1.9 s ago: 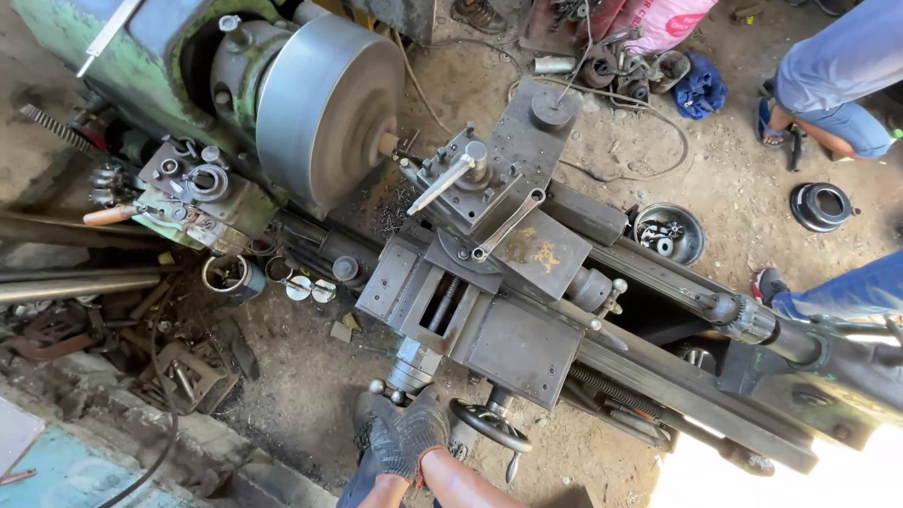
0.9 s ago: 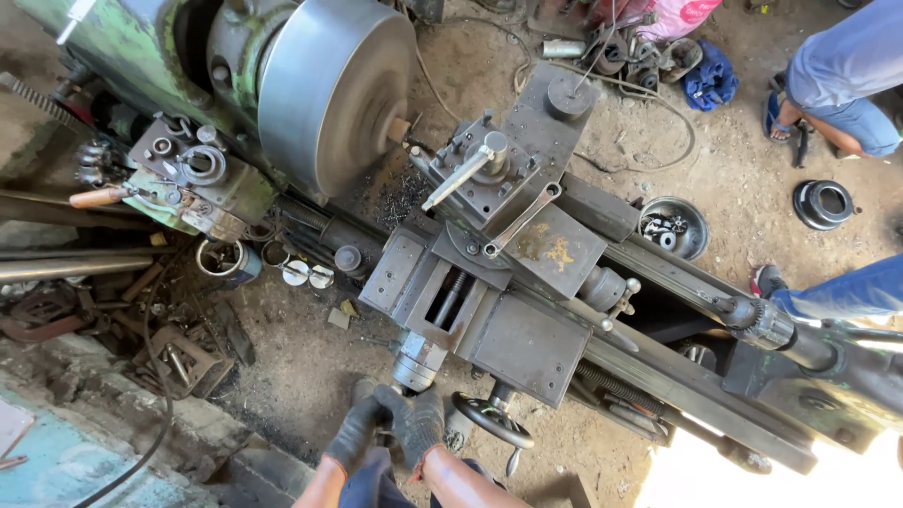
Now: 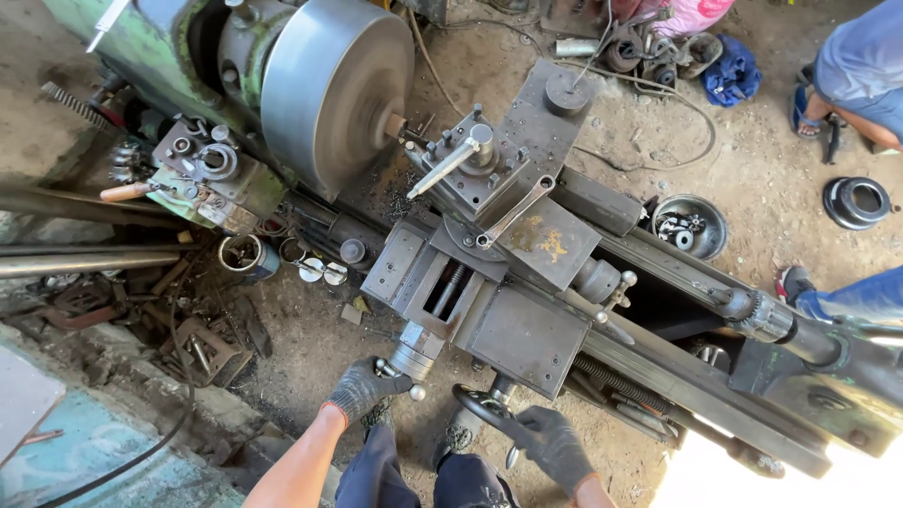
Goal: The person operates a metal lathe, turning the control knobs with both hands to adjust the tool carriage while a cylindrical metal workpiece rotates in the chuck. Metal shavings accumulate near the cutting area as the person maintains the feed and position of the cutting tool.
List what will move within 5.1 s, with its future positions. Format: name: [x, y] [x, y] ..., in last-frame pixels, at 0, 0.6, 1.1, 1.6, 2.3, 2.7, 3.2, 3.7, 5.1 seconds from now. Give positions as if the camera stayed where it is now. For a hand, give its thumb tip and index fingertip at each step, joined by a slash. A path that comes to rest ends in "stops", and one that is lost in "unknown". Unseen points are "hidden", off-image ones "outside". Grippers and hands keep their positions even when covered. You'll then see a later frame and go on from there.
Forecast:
left hand: [414, 384]/[401, 373] [411, 383]/[390, 378] [409, 386]/[399, 380] [429, 400]/[387, 367] [425, 410]/[411, 379] [433, 412]/[411, 376] [454, 418]/[406, 371] [420, 406]/[413, 378] [407, 381]/[402, 393]
right hand: [501, 426]/[506, 433] [511, 420]/[522, 400] [499, 424]/[496, 422] [501, 426]/[493, 414] [494, 423]/[489, 413] [491, 423]/[494, 425] stops

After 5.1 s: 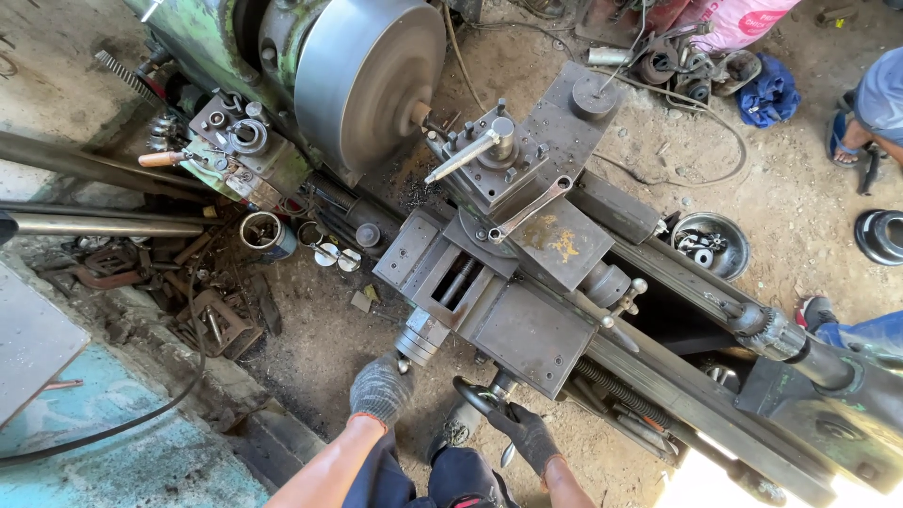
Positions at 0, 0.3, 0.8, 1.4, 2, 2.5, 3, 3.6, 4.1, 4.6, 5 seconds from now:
left hand: [408, 365]/[402, 377] [410, 369]/[400, 375] [423, 375]/[401, 350] [448, 383]/[390, 331] [434, 377]/[387, 328] [428, 373]/[391, 332] [394, 355]/[401, 356] [377, 347]/[411, 365] [413, 363]/[399, 347] [393, 403]/[435, 384] [389, 386]/[397, 380]
right hand: [487, 413]/[490, 414] [486, 414]/[495, 406] [487, 414]/[494, 401] [507, 429]/[524, 410] [505, 432]/[520, 416] [507, 433]/[518, 418] [507, 433]/[518, 416] [508, 434]/[514, 427] [483, 423]/[497, 412] [490, 417]/[502, 395] [492, 416]/[489, 408]

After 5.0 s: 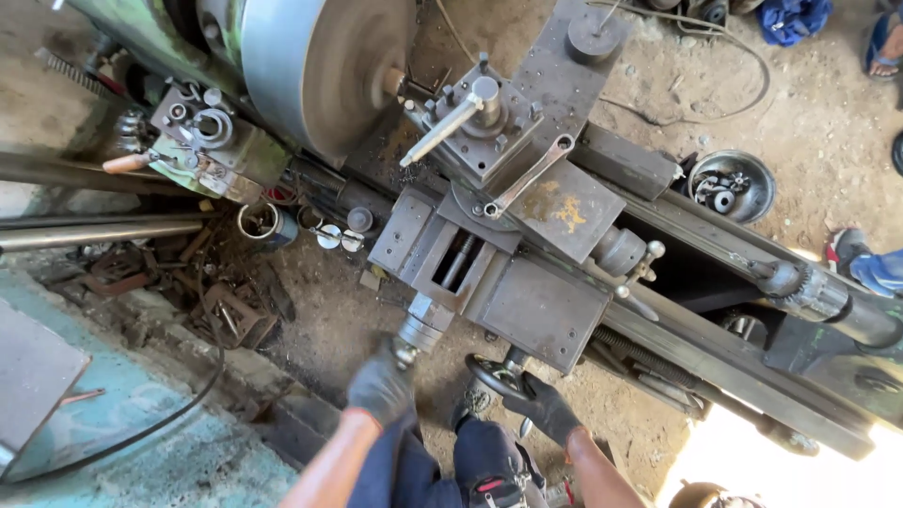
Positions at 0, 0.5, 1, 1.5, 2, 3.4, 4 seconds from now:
left hand: [399, 375]/[408, 367] [395, 364]/[413, 364] [423, 349]/[405, 353] [438, 372]/[388, 336] [435, 355]/[396, 327] [449, 361]/[396, 353] [442, 369]/[406, 345]
right hand: [507, 396]/[504, 387] [500, 399]/[505, 383] [498, 400]/[506, 391] [497, 399]/[503, 390] [498, 398]/[514, 377] [497, 398]/[508, 387] [498, 399]/[522, 373]

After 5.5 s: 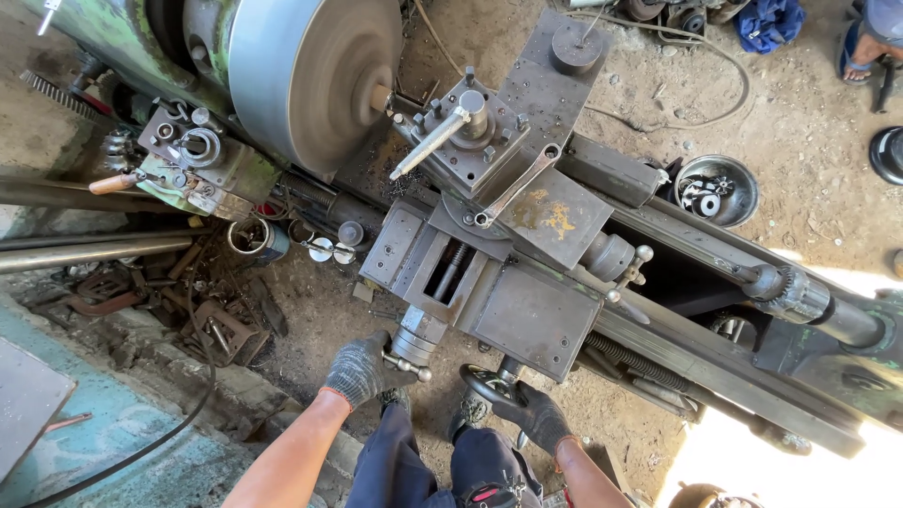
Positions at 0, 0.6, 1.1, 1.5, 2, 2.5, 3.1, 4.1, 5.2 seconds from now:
left hand: [427, 378]/[396, 352] [412, 378]/[391, 341] [413, 380]/[391, 339] [407, 369]/[404, 349] [417, 364]/[411, 360] [417, 364]/[430, 384] [438, 376]/[385, 351] [413, 370]/[405, 372] [395, 351]/[398, 363]

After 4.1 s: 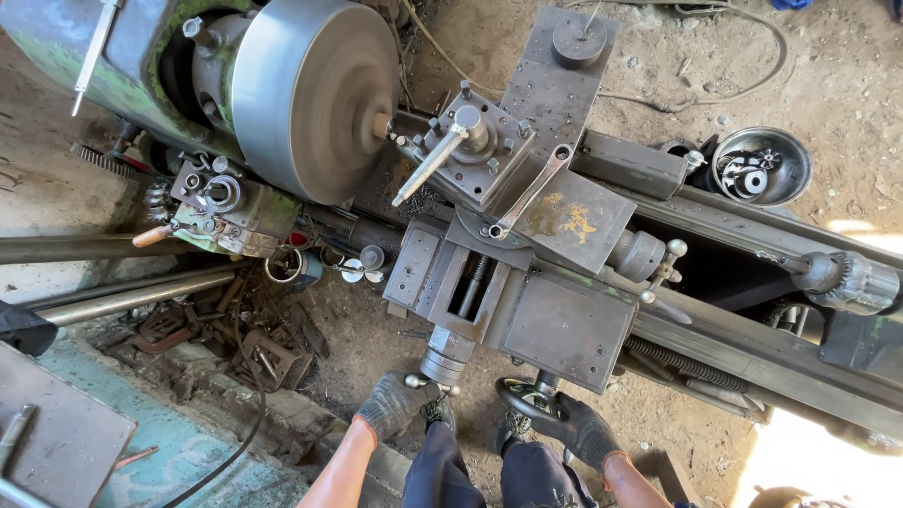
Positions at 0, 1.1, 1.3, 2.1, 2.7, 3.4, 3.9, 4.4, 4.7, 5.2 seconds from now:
left hand: [444, 390]/[436, 393] [428, 370]/[432, 382] [426, 368]/[425, 387] [445, 392]/[413, 360] [472, 386]/[427, 386] [459, 406]/[429, 381] [430, 421]/[431, 403] [440, 387]/[428, 397] [440, 387]/[439, 382] [434, 386]/[425, 391]

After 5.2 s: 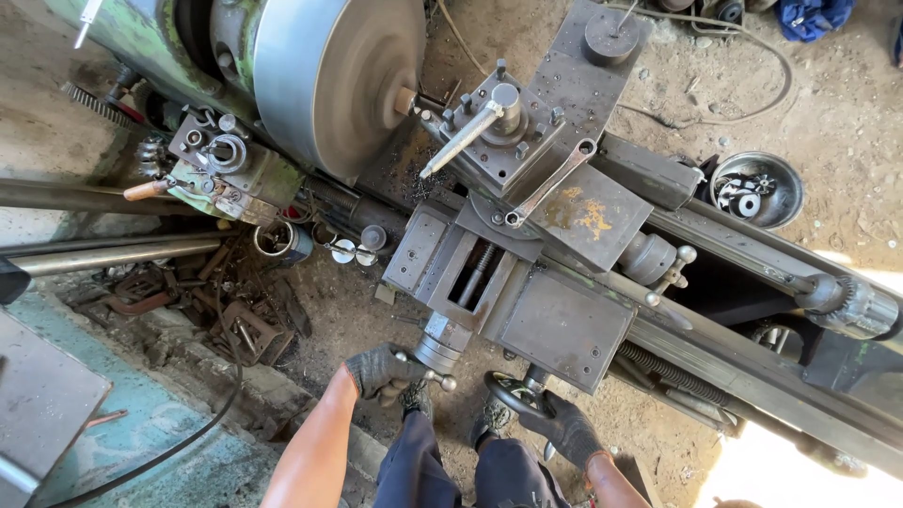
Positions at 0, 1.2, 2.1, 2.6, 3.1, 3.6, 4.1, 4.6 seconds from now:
left hand: [428, 373]/[418, 378] [454, 387]/[421, 353] [454, 382]/[408, 336] [446, 380]/[443, 382] [406, 364]/[419, 367] [422, 391]/[422, 381] [421, 343]/[429, 381] [416, 361]/[441, 386]
right hand: [518, 418]/[540, 392] [537, 400]/[538, 409] [520, 421]/[541, 395] [557, 422]/[563, 394] [524, 416]/[521, 397] [528, 425]/[534, 394] [521, 420]/[527, 410] [520, 419]/[526, 402]

